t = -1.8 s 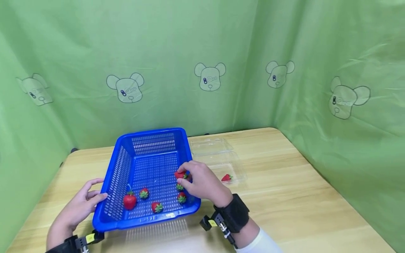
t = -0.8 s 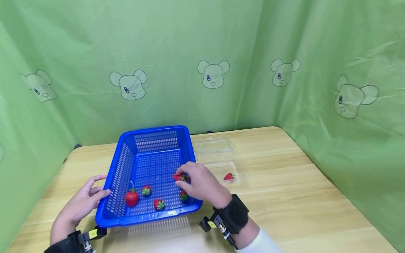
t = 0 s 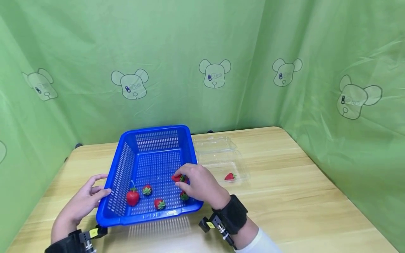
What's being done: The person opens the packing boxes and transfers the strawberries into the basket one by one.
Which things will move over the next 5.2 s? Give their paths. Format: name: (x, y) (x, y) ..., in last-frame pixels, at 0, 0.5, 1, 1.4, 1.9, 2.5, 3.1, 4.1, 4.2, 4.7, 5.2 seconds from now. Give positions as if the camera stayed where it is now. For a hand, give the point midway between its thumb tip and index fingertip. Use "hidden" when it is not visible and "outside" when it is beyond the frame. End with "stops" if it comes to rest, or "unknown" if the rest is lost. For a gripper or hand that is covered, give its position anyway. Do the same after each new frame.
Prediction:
red strawberry with green leaves: (179, 179) (175, 190) (174, 197) stops
right hand: (184, 179) (181, 191) (181, 191) (183, 182) (206, 163) (225, 159) (231, 169) (232, 171) (231, 171) (230, 174) (229, 169)

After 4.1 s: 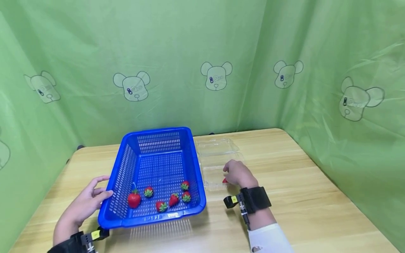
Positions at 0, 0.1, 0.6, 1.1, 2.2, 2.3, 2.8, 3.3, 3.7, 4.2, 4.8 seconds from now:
red strawberry with green leaves: (226, 181) (226, 180) (225, 180) (224, 179) (221, 169) (220, 168) (217, 167) (216, 166) (214, 166) (209, 167) (202, 168)
right hand: (234, 173) (232, 173) (232, 175) (231, 171) (227, 161) (226, 161) (223, 160) (221, 159) (219, 159) (216, 160) (209, 164)

